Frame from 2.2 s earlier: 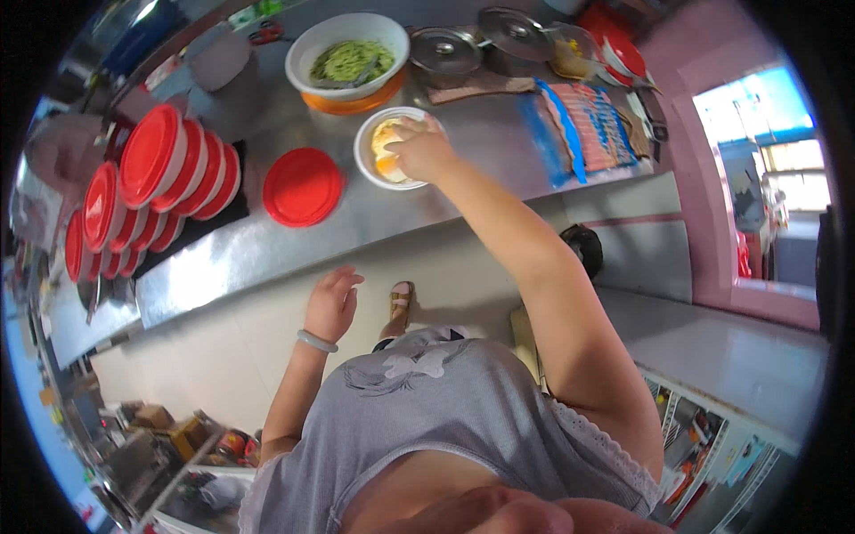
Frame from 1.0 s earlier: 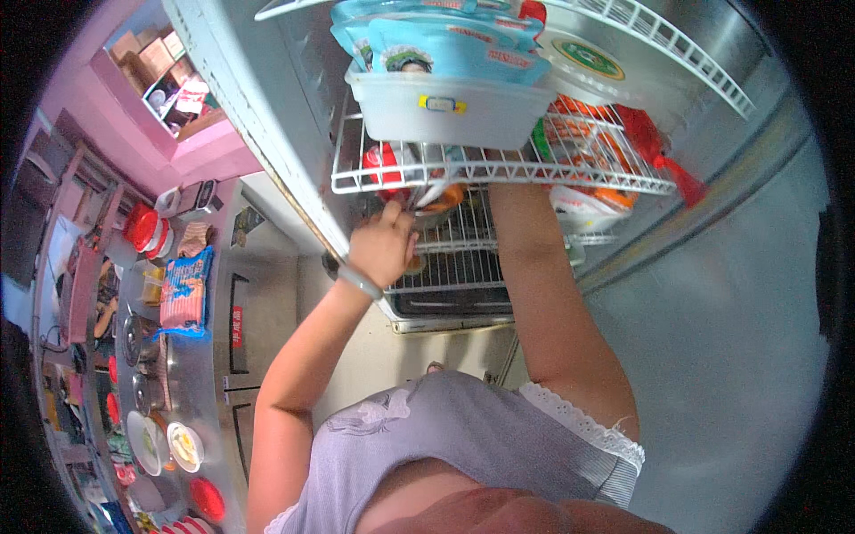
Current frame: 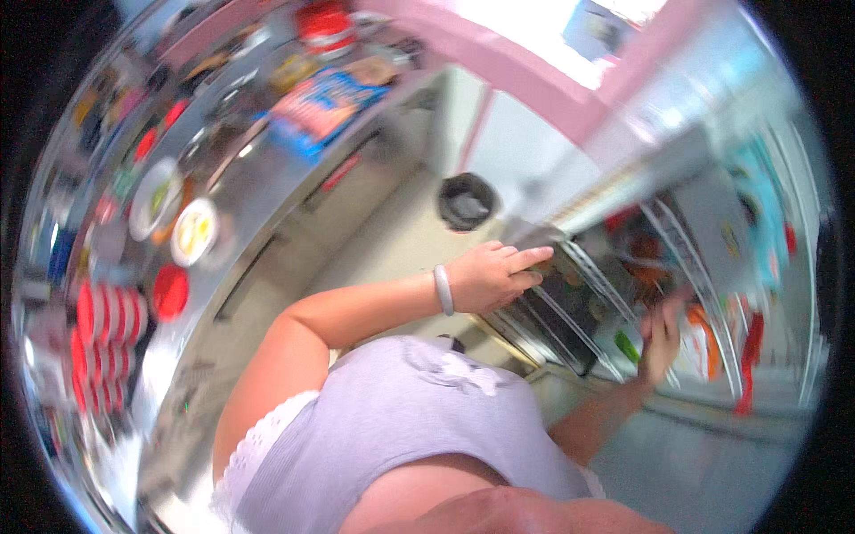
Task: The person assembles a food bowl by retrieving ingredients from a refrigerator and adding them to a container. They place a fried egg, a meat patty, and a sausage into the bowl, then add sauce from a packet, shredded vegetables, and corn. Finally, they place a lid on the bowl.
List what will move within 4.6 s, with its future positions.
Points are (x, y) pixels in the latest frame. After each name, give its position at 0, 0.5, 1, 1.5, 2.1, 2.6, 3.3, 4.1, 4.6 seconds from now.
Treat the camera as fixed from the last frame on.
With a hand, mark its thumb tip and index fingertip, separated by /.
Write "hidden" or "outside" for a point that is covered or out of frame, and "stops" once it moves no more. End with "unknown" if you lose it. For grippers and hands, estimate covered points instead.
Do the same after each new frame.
pink sausage: hidden (221, 219) (193, 237) (196, 239) (196, 239) (196, 239) (196, 239) (196, 239) hidden
glass refrigerator door: (695, 461) (695, 461) (695, 461) (695, 461) (582, 520) (574, 516) (636, 332) hidden hidden
steel cabinet door: (187, 394) (187, 394) (187, 394) (187, 394) (187, 394) (187, 394) (245, 274) (283, 407) (323, 445)
left hand: (513, 292)/(534, 280) (230, 292)/(230, 281) (200, 262)/(199, 248) (289, 267)/(296, 260) (505, 344)/(522, 341) (507, 350)/(515, 347) (286, 251)/(288, 246) (341, 474)/(346, 471) (339, 497)/(353, 501)
right hand: (660, 314)/(656, 309) (236, 233)/(246, 233) (211, 249)/(212, 245) (432, 460)/(429, 460) (430, 501)/(427, 500) (417, 478)/(417, 476) (415, 302)/(415, 295) (325, 276)/(327, 277) (278, 239)/(278, 243)

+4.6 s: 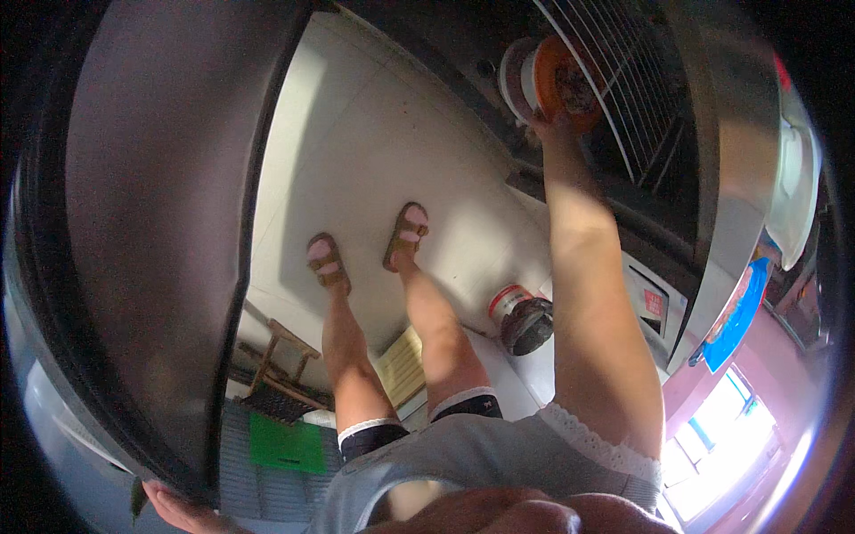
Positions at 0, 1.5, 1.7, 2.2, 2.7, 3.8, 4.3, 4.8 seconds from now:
steel cabinet door: (154, 240) (211, 205) (211, 205) (211, 205) (211, 205) (211, 205) (211, 205) (197, 123)
orange lid with printed label: (568, 84) (551, 84) (558, 89) (559, 78) (399, 128) (541, 83) (548, 78) hidden
brown meat patty: hidden hidden hidden hidden hidden hidden (579, 331) (776, 315)
left hand: (152, 487)/(153, 473) (502, 85)/(492, 66) (531, 77)/(520, 51) (574, 79)/(548, 49) (337, 174)/(320, 159) (490, 69)/(491, 51) (514, 63)/(509, 59) (163, 296)/(96, 258)
right hand: (562, 98)/(550, 89) (554, 133)/(548, 126) (580, 120)/(572, 111) (595, 107)/(586, 96) (564, 99)/(571, 85) (587, 171)/(583, 164) (581, 346)/(574, 327) (757, 313)/(774, 293)

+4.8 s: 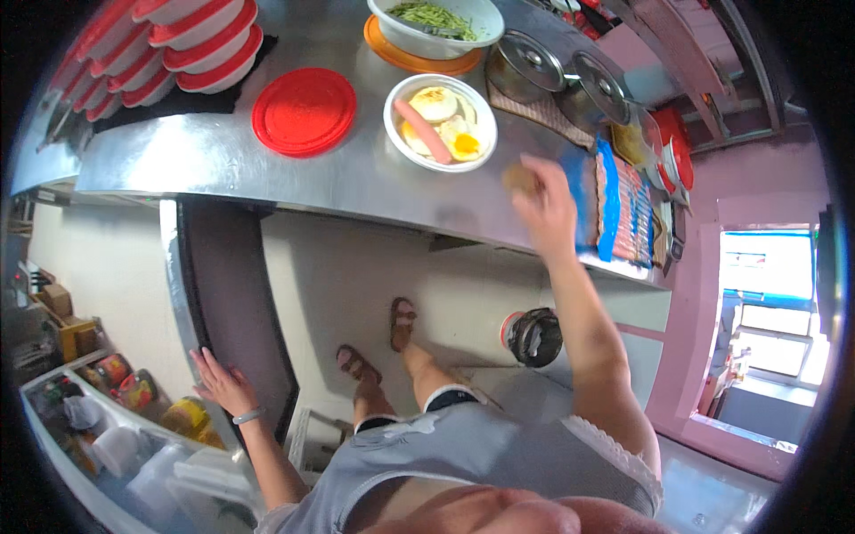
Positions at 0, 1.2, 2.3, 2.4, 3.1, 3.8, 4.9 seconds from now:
steel cabinet door: (230, 307) (256, 220) (484, 274) stops
brown meat patty: (520, 179) (471, 103) stops
left hand: (235, 360)/(208, 349) (358, 245)/(344, 212) (494, 424)/(498, 426) (495, 424)/(497, 426) (626, 505)/(638, 498) (624, 525)/(632, 522) (622, 533)/outside
right hand: (512, 197)/(522, 165) (547, 324)/(543, 318) outside outside unknown

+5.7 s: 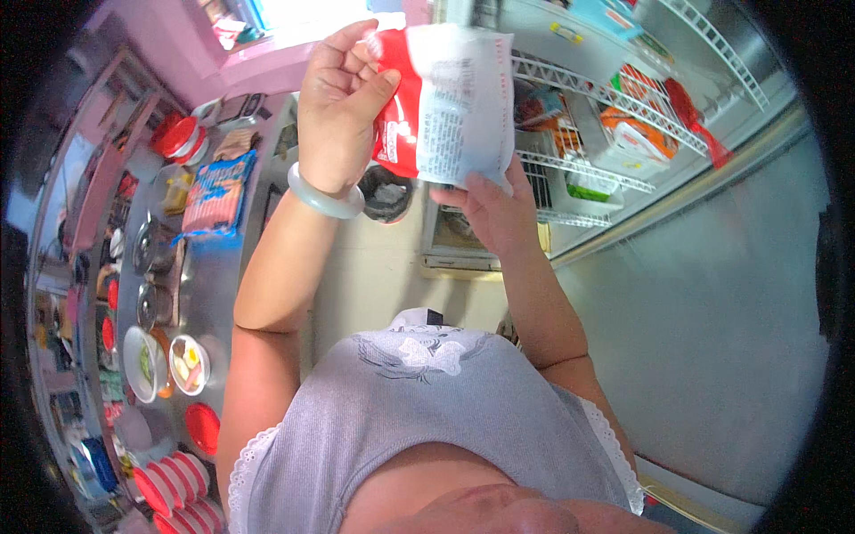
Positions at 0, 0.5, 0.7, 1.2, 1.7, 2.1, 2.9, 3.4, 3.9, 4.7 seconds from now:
glass refrigerator door: (701, 347) (701, 347) (701, 347) (701, 347) (665, 317) (440, 233) (465, 81) hidden hidden hidden
red and white food pouch: (441, 104) (192, 156) (185, 156) (198, 149) (144, 324) (142, 395) (183, 465) (171, 431) (159, 407) (162, 417)
digital kitchen scale: (243, 108) (243, 108) (243, 108) (243, 108) (243, 108) (243, 108) (243, 108) (247, 113) (245, 112) (217, 164)
left hand: (394, 69)/(371, 26) (217, 186)/(219, 157) (182, 165)/(206, 134) (206, 142)/(235, 101) (199, 292)/(208, 259) (163, 407)/(162, 380) (194, 475)/(191, 476) (182, 442)/(184, 445) (170, 417)/(170, 422) (175, 431)/(174, 434)
right hand: (472, 168)/(472, 129) (305, 144)/(294, 116) (281, 186)/(281, 134) (471, 307)/(463, 308) (457, 315)/(452, 324) (344, 297)/(350, 301) (220, 221)/(215, 216) (273, 107)/(274, 107) (270, 103)/(271, 103) (247, 135)/(243, 140)

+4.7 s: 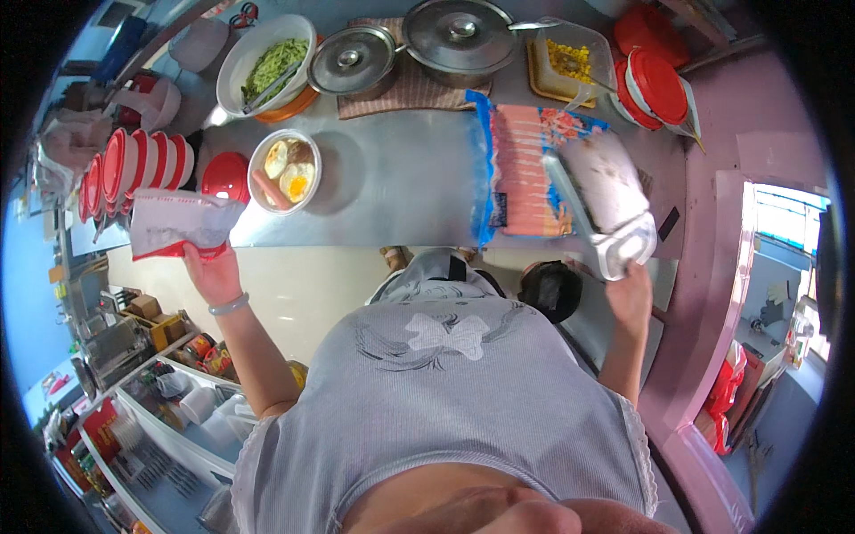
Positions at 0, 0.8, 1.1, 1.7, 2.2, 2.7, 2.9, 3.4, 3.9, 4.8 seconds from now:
white food bowl: (285, 171) (285, 171) (283, 170) (388, 149) (376, 150) stops
pink sausage: (271, 190) (271, 190) (271, 190) (271, 190) (355, 165) (347, 145) (345, 145) (344, 132) stops
red and white food pouch: (184, 223) (169, 236) (176, 249) (187, 223) (194, 214) (190, 229) (189, 235) (184, 237) (187, 217) (269, 223)
digital kitchen scale: (604, 200) (388, 202) stops
left hand: (183, 247)/(181, 224) (167, 261)/(165, 237) (174, 274)/(171, 250) (181, 248)/(180, 222) (185, 240)/(184, 213) (184, 253)/(184, 228) (183, 258)/(182, 234) (179, 259)/(176, 234) (180, 241)/(184, 216) (260, 232)/(255, 210)
right hand: (632, 261)/(628, 246) (355, 222)/(353, 213) (324, 180)/(329, 165) (436, 163)/(441, 147) (384, 171)/(352, 151) (379, 133)/(374, 124) (366, 125)/(363, 120) (369, 134)/(366, 122) (423, 234)/(417, 208) (282, 266)/(282, 189)

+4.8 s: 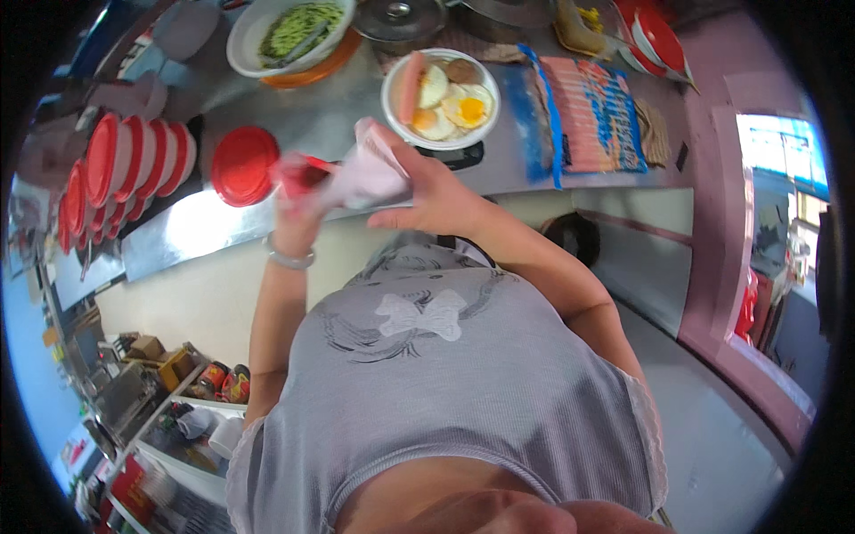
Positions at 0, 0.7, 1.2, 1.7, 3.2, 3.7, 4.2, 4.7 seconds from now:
red and white food pouch: (347, 174) (397, 200) (426, 148) (381, 143) (388, 117) (380, 121) (383, 128) (394, 125)
left hand: (329, 191)/(320, 165) (375, 196)/(374, 161) (403, 171)/(404, 145) (369, 148)/(371, 135) (397, 99)/(377, 87) (371, 150)/(370, 108) (373, 134)/(367, 122) (372, 125)/(374, 106)
right hand: (376, 221)/(374, 125) (411, 189)/(403, 153) (429, 191)/(431, 149) (373, 180)/(368, 168) (371, 146)/(367, 132) (365, 161)/(366, 137) (399, 129)/(384, 130) (403, 130)/(403, 116)

